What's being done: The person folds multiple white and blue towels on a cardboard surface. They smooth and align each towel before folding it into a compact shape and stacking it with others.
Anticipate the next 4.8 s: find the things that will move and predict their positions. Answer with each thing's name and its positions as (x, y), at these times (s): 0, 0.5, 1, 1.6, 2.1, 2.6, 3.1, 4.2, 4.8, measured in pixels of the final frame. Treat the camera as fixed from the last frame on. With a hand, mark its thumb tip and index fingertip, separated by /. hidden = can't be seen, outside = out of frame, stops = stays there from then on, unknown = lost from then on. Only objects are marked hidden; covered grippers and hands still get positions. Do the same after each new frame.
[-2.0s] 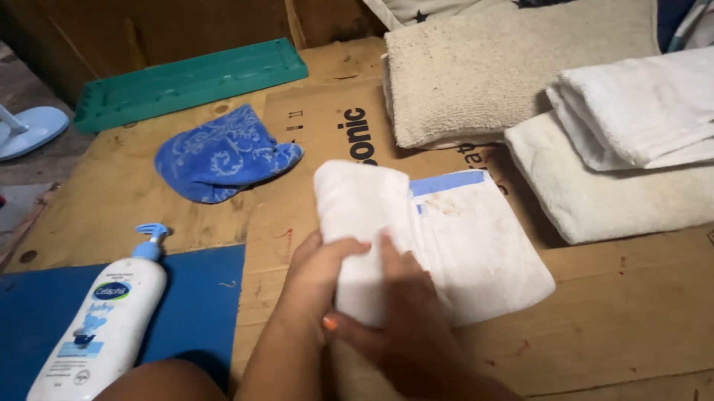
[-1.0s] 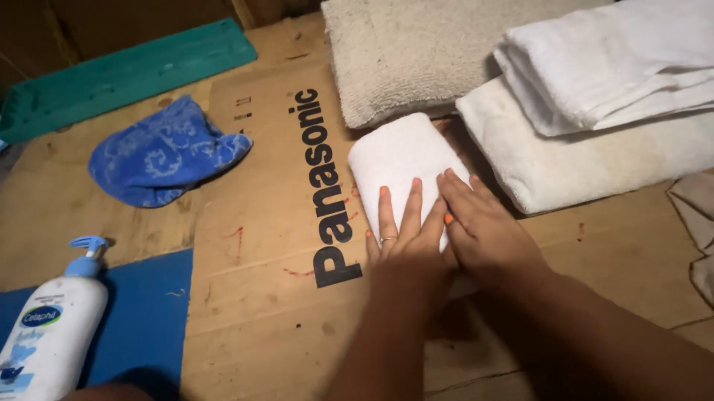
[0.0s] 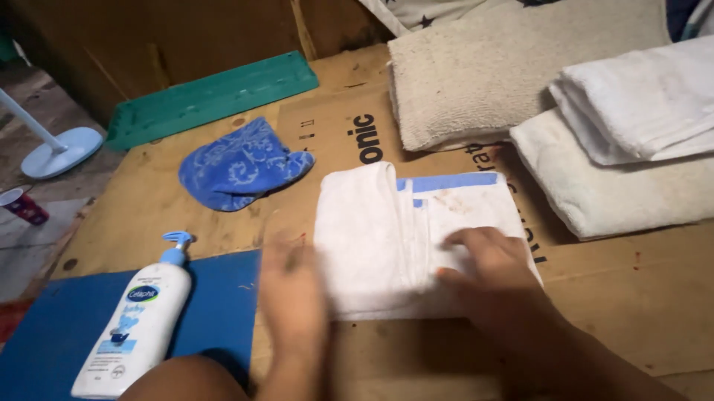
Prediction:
white towel with blue stripe: (415, 239) (390, 238) (366, 246) (326, 243) (329, 245) (382, 226) (374, 230) (364, 252) (428, 240)
left hand: (325, 252)/(292, 233) (338, 284)/(322, 247) (247, 288)/(245, 281) (260, 286)/(249, 279) (265, 285)/(251, 278) (383, 281)/(406, 245) (431, 288)/(413, 238) (247, 306)/(248, 302) (386, 302)/(426, 252)
right hand: (435, 274)/(445, 240) (461, 263)/(479, 264) (509, 226)/(516, 222) (377, 320)/(361, 269) (401, 288)/(365, 258) (390, 326)/(376, 293) (440, 306)/(430, 305) (503, 240)/(479, 236) (492, 251)/(481, 246)

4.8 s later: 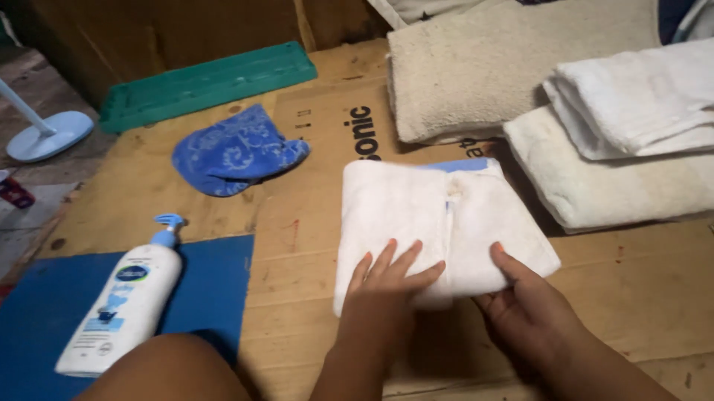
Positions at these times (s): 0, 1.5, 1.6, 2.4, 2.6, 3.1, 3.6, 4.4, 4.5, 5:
white towel with blue stripe: (438, 232) (369, 243) (371, 238) (367, 220) (367, 216) (372, 221) (414, 234) (394, 239) (406, 237) (413, 228)
left hand: (395, 289)/(437, 242) (224, 284)/(256, 259) (227, 259)/(251, 247) (382, 304)/(365, 270) (375, 297)/(366, 255) (384, 300)/(364, 233) (333, 255)/(328, 231) (293, 256)/(285, 231) (316, 268)/(315, 224) (379, 285)/(388, 234)
right hand: (501, 245)/(489, 241) (505, 242)/(486, 239) (504, 243)/(486, 240) (387, 282)/(358, 244) (381, 292)/(345, 249) (419, 218)/(400, 199) (515, 253)/(503, 243) stops

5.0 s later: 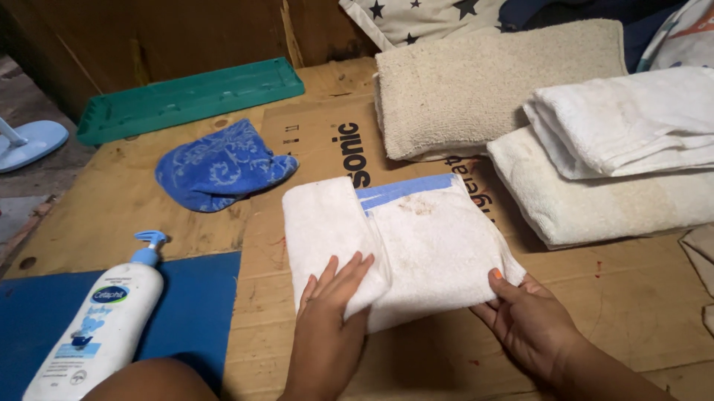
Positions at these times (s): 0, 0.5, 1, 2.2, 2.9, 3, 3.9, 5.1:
white towel with blue stripe: (396, 247) (399, 249) (395, 256) (393, 236) (339, 259) (335, 257) (337, 260) (403, 247)
left hand: (363, 306)/(371, 254) (388, 308)/(389, 268) (321, 255)/(311, 256) (452, 267)/(408, 202) (312, 321)/(275, 248) (313, 330)/(278, 246) (195, 284)/(187, 275) (356, 236)/(342, 216)
right hand: (496, 270)/(482, 260) (495, 270)/(480, 261) (485, 276)/(480, 263) (481, 281)/(471, 262) (445, 284)/(458, 268) (419, 291)/(453, 266) (474, 287)/(483, 285) (462, 288)/(457, 270)

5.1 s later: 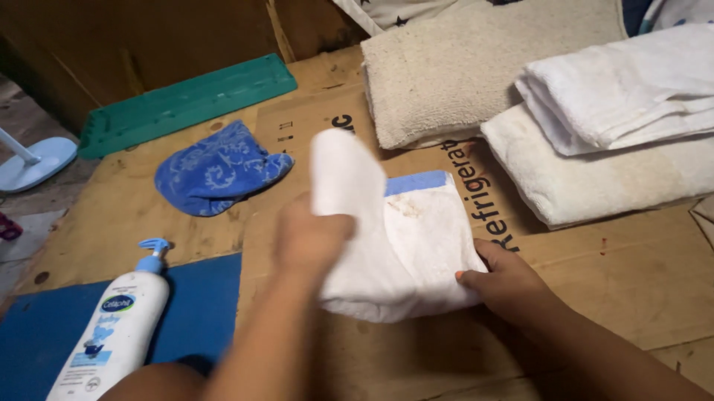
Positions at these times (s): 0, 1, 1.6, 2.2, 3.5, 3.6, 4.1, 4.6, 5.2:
white towel with blue stripe: (396, 236) (376, 250) (345, 247) (366, 243) (419, 235) (416, 231) (363, 248) (327, 260) (371, 231)
left hand: (346, 229)/(332, 209) (319, 258)/(307, 224) (234, 265)/(247, 268) (280, 271)/(282, 238) (447, 270)/(434, 215) (408, 254)/(395, 197) (313, 287)/(272, 243) (208, 293)/(230, 284) (240, 276)/(224, 292)
right hand: (458, 273)/(454, 255) (454, 281)/(449, 258) (452, 282)/(447, 260) (453, 283)/(446, 259) (455, 278)/(446, 268) (457, 272)/(451, 263) (456, 271)/(454, 260) (450, 269)/(448, 260) (481, 182)/(502, 143)

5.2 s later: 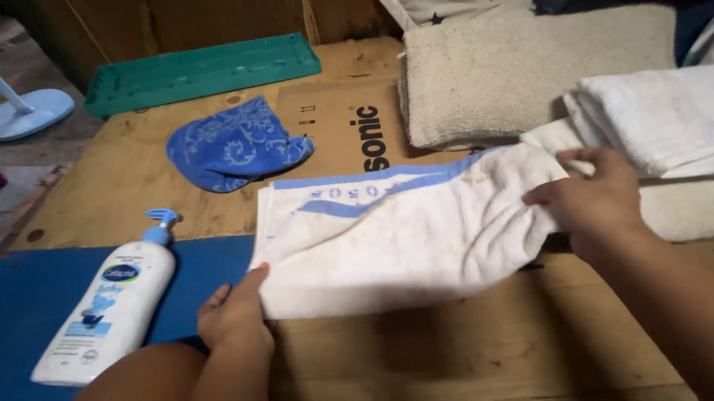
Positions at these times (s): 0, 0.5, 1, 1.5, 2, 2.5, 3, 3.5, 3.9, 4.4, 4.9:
white towel with blue stripe: (402, 234) (361, 239) (396, 198) (396, 220) (349, 242) (431, 246) (440, 238) (386, 225) (400, 236) (382, 248) (443, 242)
left hand: (257, 264)/(235, 278) (266, 262)/(263, 280) (421, 221)/(397, 199) (358, 197)/(375, 200) (273, 280)/(282, 289) (338, 265)/(340, 235) (394, 317)/(412, 261) (423, 332)/(408, 283) (340, 272)/(354, 250) (248, 272)/(258, 264) (410, 306)/(395, 264)
right hand: (526, 198)/(551, 159) (369, 317)/(355, 240) (416, 268)/(406, 225) (412, 292)/(418, 229) (448, 243)/(433, 225) (541, 269)/(502, 262) (513, 237)/(498, 224) (373, 312)/(357, 249) (450, 224)/(446, 214) (516, 268)/(504, 258) (518, 271)/(503, 263)

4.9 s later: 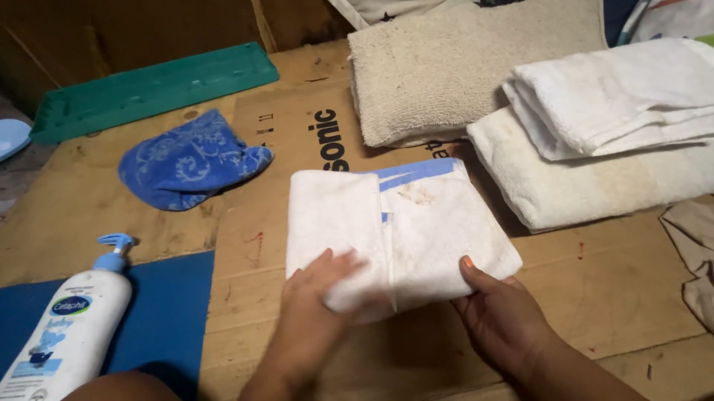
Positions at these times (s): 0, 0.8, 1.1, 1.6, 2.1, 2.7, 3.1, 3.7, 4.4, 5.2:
white towel with blue stripe: (399, 236) (405, 217) (414, 209) (371, 229) (363, 241) (321, 254) (310, 159) (338, 238) (378, 224) (333, 204)
left hand: (371, 303)/(355, 262) (396, 220)/(370, 196) (457, 244)/(436, 194) (294, 253)/(268, 229) (262, 278)/(250, 266) (201, 271)/(218, 265) (139, 178)/(162, 159) (214, 266)/(207, 254) (361, 303)/(373, 249) (290, 234)/(317, 236)
right hand: (471, 258)/(460, 251) (449, 273)/(432, 265) (456, 278)/(433, 271) (446, 269)/(436, 262) (447, 272)/(439, 266) (446, 248)/(437, 246) (491, 137)/(467, 148) (484, 253)/(461, 250) (456, 227)/(443, 209) (345, 272)/(338, 205)

